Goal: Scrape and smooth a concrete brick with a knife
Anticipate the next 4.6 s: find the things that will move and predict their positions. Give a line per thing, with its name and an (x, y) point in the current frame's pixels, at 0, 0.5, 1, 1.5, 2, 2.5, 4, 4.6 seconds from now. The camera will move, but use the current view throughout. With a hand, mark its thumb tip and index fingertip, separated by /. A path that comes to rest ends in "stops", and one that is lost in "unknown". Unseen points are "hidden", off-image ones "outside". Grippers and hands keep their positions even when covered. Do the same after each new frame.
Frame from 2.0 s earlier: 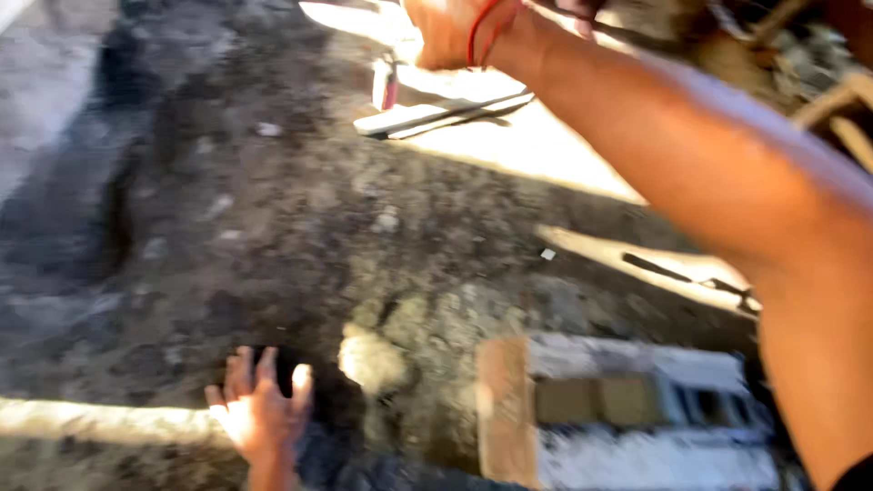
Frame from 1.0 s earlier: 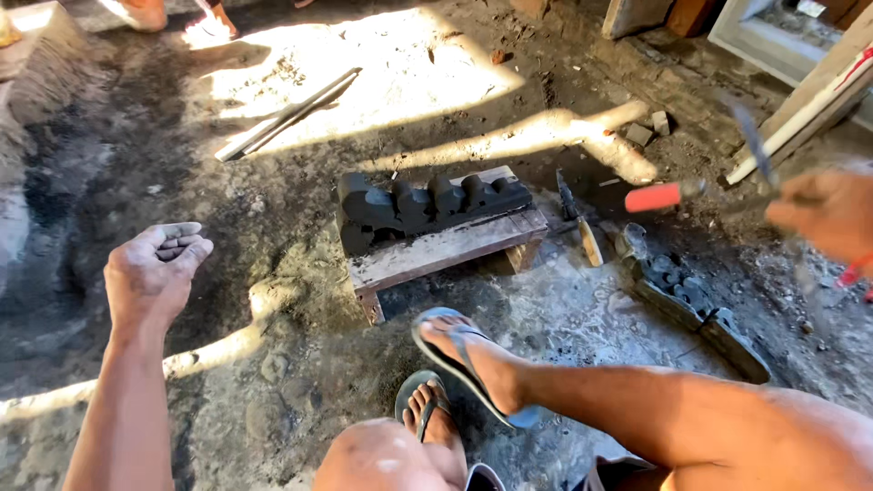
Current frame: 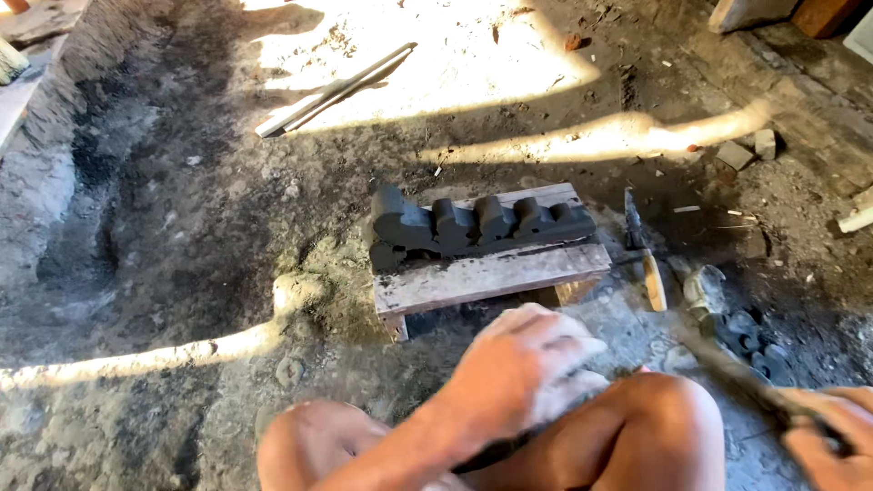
double-ended carving knife: (794, 412) (571, 249) (485, 357) (453, 340) (409, 314) (403, 317) (418, 302) (414, 300)
left hand: (599, 388)/(600, 349) (527, 341)/(525, 357) (466, 287)/(473, 306) (432, 267)/(446, 280) (409, 261)/(418, 259) (406, 261)/(412, 260) (410, 256)/(421, 256) (415, 249)/(423, 251)
right hand: (798, 421)/(799, 393) (571, 300)/(578, 282) (483, 370)/(483, 340) (450, 322)/(446, 318) (416, 285)/(399, 279) (407, 290)/(397, 275) (417, 290)/(411, 278) (405, 283)/(415, 265)

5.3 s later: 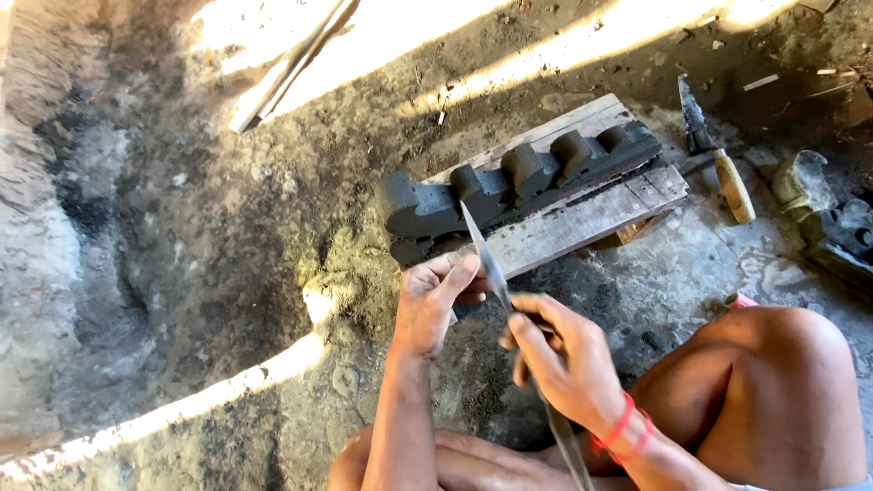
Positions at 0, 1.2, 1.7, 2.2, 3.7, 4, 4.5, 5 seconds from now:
double-ended carving knife: (528, 348) (472, 306) (469, 316) (485, 342) (444, 325) (441, 321) (442, 314) (443, 313)
left hand: (473, 262)/(489, 273) (439, 247)/(453, 260) (426, 246)/(439, 259) (415, 263)/(434, 273) (407, 261)/(423, 266) (405, 262)/(423, 260) (408, 263)/(426, 250) (410, 265)/(430, 252)
right hand: (514, 323)/(505, 315) (449, 273)/(449, 245) (438, 279)/(443, 249) (463, 314)/(455, 284) (428, 307)/(423, 273) (427, 309)/(420, 273) stops

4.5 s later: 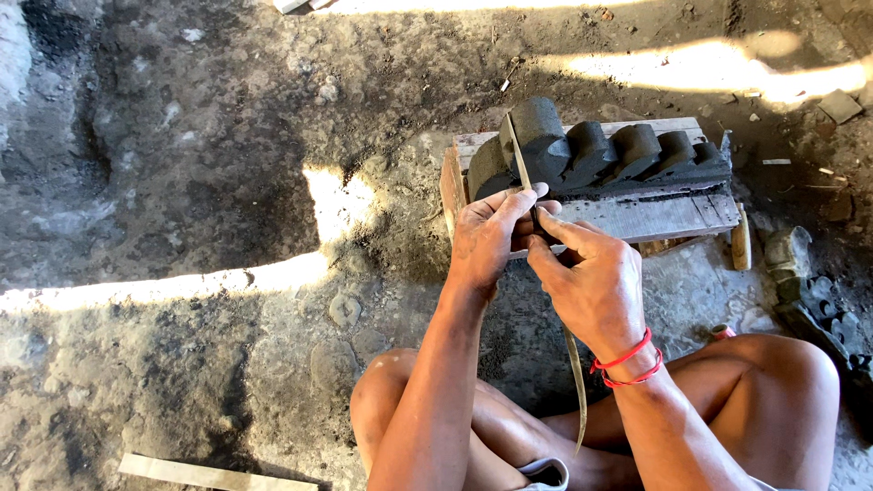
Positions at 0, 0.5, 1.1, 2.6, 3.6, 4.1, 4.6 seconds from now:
double-ended carving knife: (548, 252) (551, 252) (545, 255) (571, 272) (547, 254) (542, 272) (624, 348)
left hand: (533, 191)/(548, 185) (534, 194)/(550, 189) (539, 202)/(552, 199) (544, 193)/(566, 203) (526, 206)/(548, 203) (486, 200)/(520, 198) (518, 206)/(515, 216)
right hand: (541, 241)/(541, 208) (543, 243)/(540, 211) (536, 244)/(531, 221) (561, 242)/(556, 220) (533, 240)/(532, 216) (518, 255)/(516, 246) (605, 326)/(597, 311)

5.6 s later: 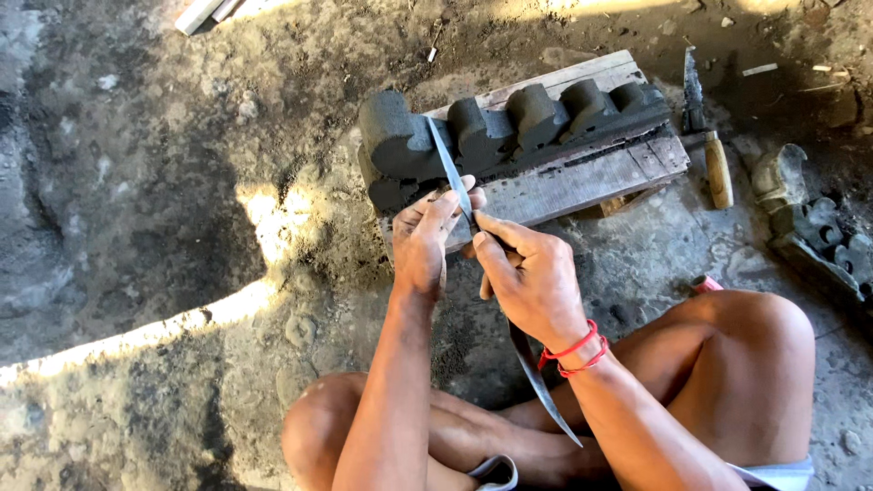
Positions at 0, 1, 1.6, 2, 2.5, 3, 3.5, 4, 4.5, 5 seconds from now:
double-ended carving knife: (491, 266) (495, 260) (558, 321) (525, 286) (525, 280) (527, 274) stops
left hand: (456, 195)/(470, 181) (483, 186)/(496, 190) (481, 209)/(493, 225) (488, 209)/(489, 225) (489, 204)/(491, 217) (489, 205)/(492, 219) (495, 207)/(497, 223) (503, 209)/(504, 230) (502, 209)/(501, 236) (494, 210)/(501, 215)
right hand: (486, 238)/(475, 218) (494, 233)/(482, 211) (538, 306)/(535, 278) (512, 262)/(503, 243) (513, 259)/(506, 239) (510, 258)/(504, 239) (510, 259)/(506, 243) (513, 263)/(509, 249) (515, 262)/(513, 257) (518, 266)/(514, 249)

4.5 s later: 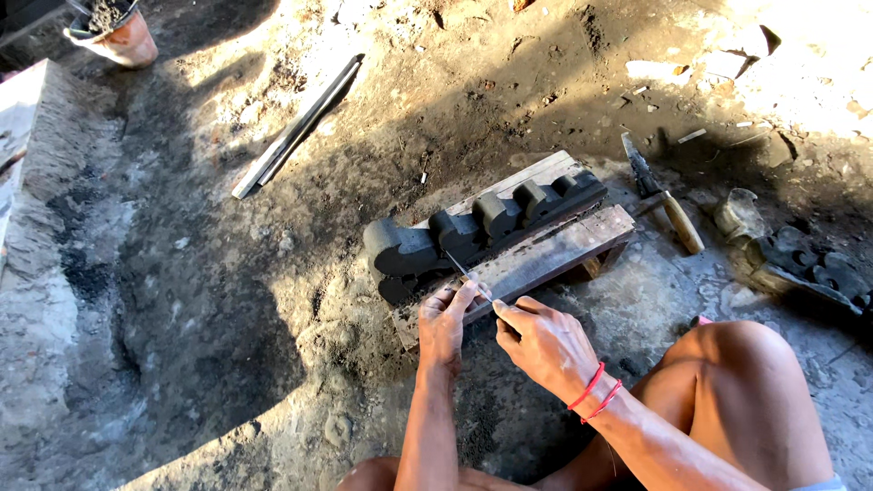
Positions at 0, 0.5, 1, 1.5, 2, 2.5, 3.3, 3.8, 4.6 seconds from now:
double-ended carving knife: (513, 322) (514, 325) (528, 342) (524, 336) (523, 335) (516, 339) (514, 333) (521, 341) (522, 329)
left hand: (478, 280)/(482, 302) (474, 282)/(482, 286) (467, 281)/(478, 283) (466, 277)/(472, 269) (465, 273)/(474, 270) (462, 274)/(469, 266) stops

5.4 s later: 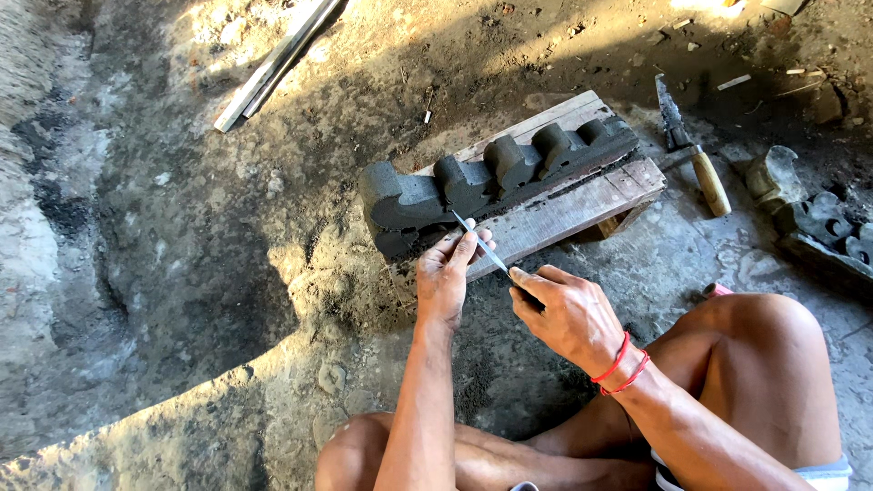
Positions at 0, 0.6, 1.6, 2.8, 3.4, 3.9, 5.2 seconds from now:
double-ended carving knife: (531, 297) (530, 298) (527, 301) (660, 411) (527, 408) (438, 370) (438, 339)
left hand: (473, 234)/(473, 222) (477, 235)/(474, 224) (477, 235)/(472, 225) (564, 413)/(577, 403) (458, 297)/(468, 319) (429, 286)/(421, 311) (443, 271)/(437, 273)
right hand: (517, 293)/(511, 278) (516, 293)/(511, 280) (514, 294)/(510, 281) (630, 389)/(623, 405) (493, 410)/(489, 379) (436, 351)/(432, 353) (436, 306)/(428, 302)

